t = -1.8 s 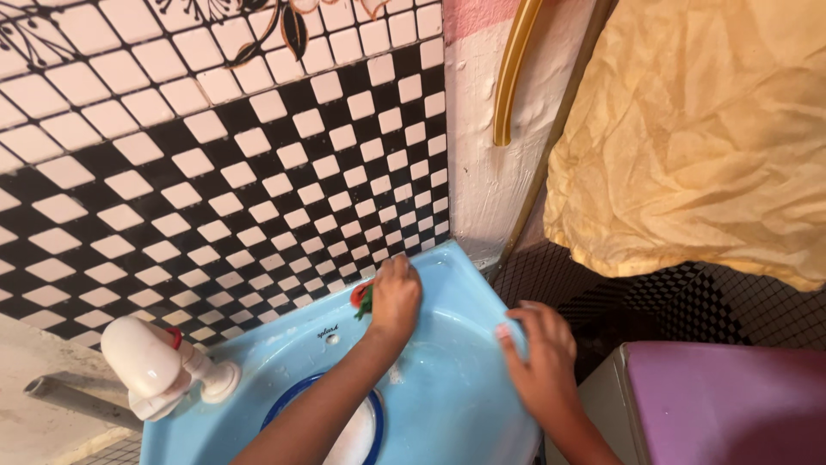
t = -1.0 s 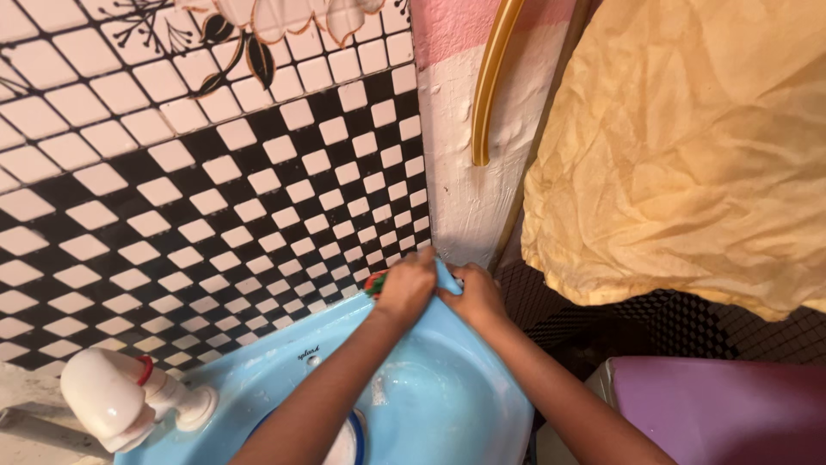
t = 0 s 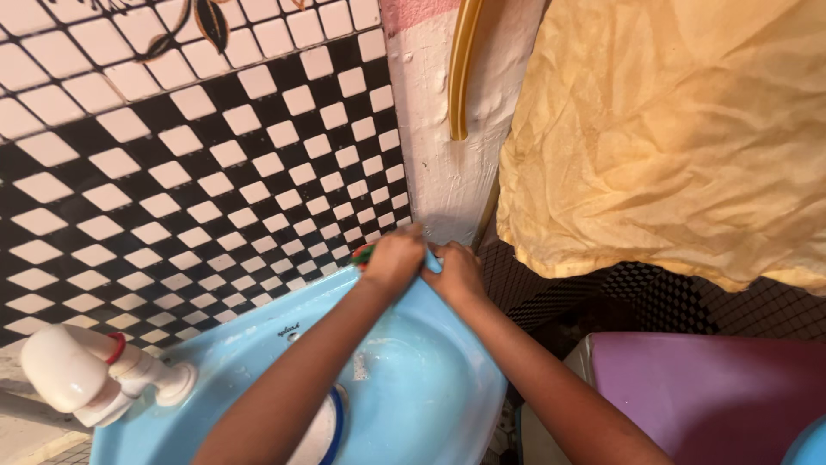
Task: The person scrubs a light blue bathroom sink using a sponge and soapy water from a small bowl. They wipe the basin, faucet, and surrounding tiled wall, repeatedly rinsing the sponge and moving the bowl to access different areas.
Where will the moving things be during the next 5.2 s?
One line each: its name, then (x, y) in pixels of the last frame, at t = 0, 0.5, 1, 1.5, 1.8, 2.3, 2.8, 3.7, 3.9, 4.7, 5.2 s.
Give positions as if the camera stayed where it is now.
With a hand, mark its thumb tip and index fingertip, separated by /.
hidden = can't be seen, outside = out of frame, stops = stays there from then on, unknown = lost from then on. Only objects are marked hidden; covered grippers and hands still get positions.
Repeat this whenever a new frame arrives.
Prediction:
red and green scrub sponge: (366, 257) (364, 267) (383, 245) (379, 264) (350, 286) (344, 293) stops
left hand: (409, 255)/(411, 252) (413, 247)/(416, 244) (425, 243)/(430, 233) (424, 248)/(428, 242) (397, 264)/(398, 259) (387, 263)/(389, 258) stops
right hand: (420, 270)/(428, 247) (420, 273)/(433, 254) (428, 272)/(439, 257) (429, 272)/(437, 256) (422, 266)/(430, 254) (427, 237)/(425, 236) stops

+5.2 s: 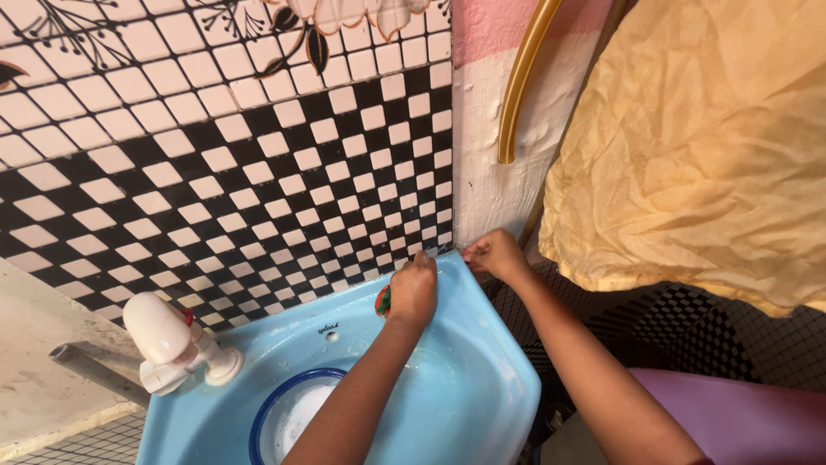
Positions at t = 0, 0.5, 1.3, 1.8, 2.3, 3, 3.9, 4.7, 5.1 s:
red and green scrub sponge: (385, 301) (386, 301) (387, 300) (385, 302) (408, 283) (416, 273) (412, 287) (413, 284) (412, 296)
left hand: (425, 277)/(428, 272) (426, 276)/(429, 269) (426, 275)/(429, 269) (425, 273)/(428, 271) (443, 278)/(450, 262) (458, 266)/(464, 251) (457, 277)/(461, 262) (453, 276)/(457, 273) (451, 277)/(453, 271)

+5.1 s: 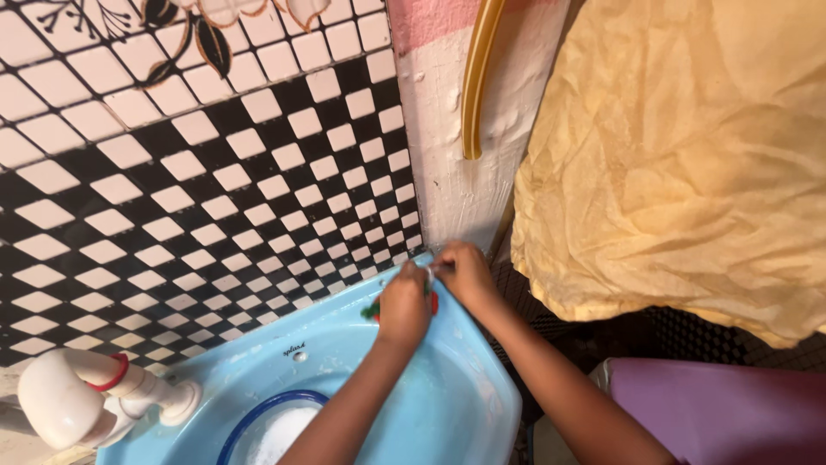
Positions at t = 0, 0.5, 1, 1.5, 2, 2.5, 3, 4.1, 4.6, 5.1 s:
red and green scrub sponge: (379, 309) (325, 323) (334, 334) (308, 327) (259, 386) (210, 404) (216, 436) (251, 387) (246, 401) (323, 379)
left hand: (420, 285)/(422, 279) (367, 296)/(367, 294) (367, 294)/(368, 291) (350, 303)/(353, 298) (289, 340)/(267, 333) (254, 367)/(259, 353) (243, 378)/(240, 366) (249, 360)/(248, 362) (293, 379)/(289, 374) (307, 358)/(309, 361)
right hand: (436, 268)/(436, 263) (449, 291)/(446, 258) (444, 291)/(448, 266) (442, 287)/(447, 261) (444, 293)/(445, 265) (442, 289)/(444, 262) (329, 375)/(309, 330) (331, 393)/(297, 331) (334, 391)/(298, 333) (343, 378)/(297, 332)

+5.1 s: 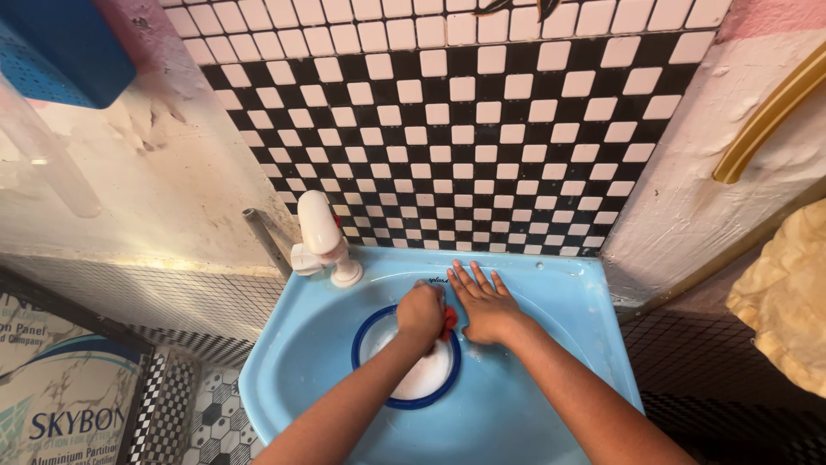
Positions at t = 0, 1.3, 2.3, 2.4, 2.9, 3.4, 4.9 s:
red and green scrub sponge: (445, 322) (367, 356) (577, 384) (572, 374) (585, 416) (580, 366) (569, 368)
left hand: (441, 297)/(440, 300) (410, 347)/(415, 338) (571, 394)/(565, 375) (568, 372)/(570, 351) (595, 418)/(594, 398) (583, 376)/(585, 375) (582, 374)/(583, 374)
right hand: (471, 331)/(450, 270) (464, 311)/(467, 294) (581, 296)/(618, 311) (583, 295)/(619, 311) (592, 290)/(623, 305) (578, 290)/(610, 300) (559, 314)/(597, 311)

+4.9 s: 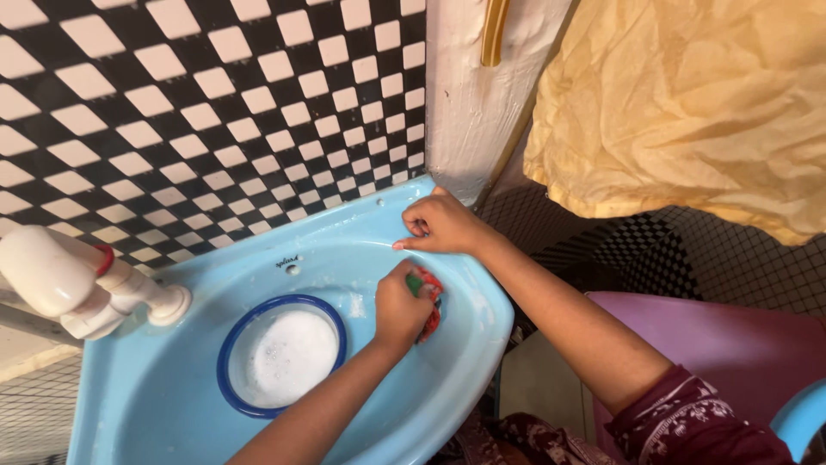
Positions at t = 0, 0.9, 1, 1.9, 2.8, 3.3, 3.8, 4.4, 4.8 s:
red and green scrub sponge: (425, 298) (434, 304) (435, 318) (445, 326) (355, 387) (289, 342) (303, 354) (320, 314) (267, 247)
small clear bowl with blue rim: (283, 355) (283, 355) (283, 355) (283, 355) (283, 355) (283, 355) (282, 362) (300, 342) (392, 224)
left hand: (437, 298)/(437, 297) (446, 302)/(440, 298) (446, 302)/(437, 301) (455, 313)/(446, 312) (384, 373)/(380, 361) (314, 369)/(293, 337) (287, 370)/(289, 340) (318, 332)/(317, 319) (266, 240)/(266, 207)
right hand: (397, 254)/(427, 235) (394, 252)/(425, 235) (393, 251)/(425, 235) (393, 251)/(427, 235) (392, 250)/(424, 235) (366, 323)/(376, 302) (339, 366)/(365, 348) (357, 332)/(368, 312) (446, 231)/(463, 218)

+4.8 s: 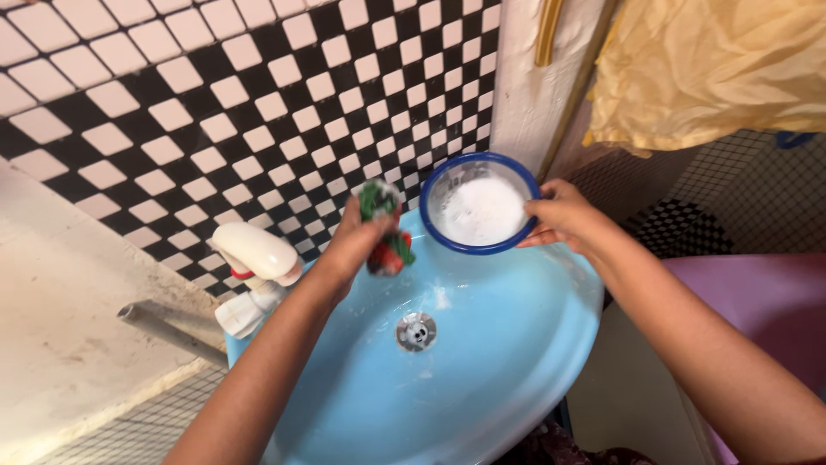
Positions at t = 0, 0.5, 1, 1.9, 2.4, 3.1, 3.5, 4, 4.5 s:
red and green scrub sponge: (386, 232) (375, 287) (468, 279) (495, 278) (432, 283) (376, 277) (428, 279) (504, 300) (420, 338)
small clear bowl with blue rim: (480, 204) (488, 206) (491, 209) (513, 198) stops
left hand: (390, 223)/(378, 202) (375, 307)/(397, 274) (451, 290)/(487, 267) (473, 281)/(510, 260) (417, 294)/(452, 276) (376, 298)/(411, 267) (424, 293)/(460, 276) (492, 316)/(503, 293) (415, 371)/(414, 332)
right hand: (525, 205)/(535, 195) (535, 198)/(534, 198) (535, 195)/(536, 200) (521, 311)/(525, 311) (518, 267)/(525, 199) (504, 260)/(486, 225) (529, 251)/(510, 236) (528, 249)/(513, 244) (478, 323)/(467, 321)

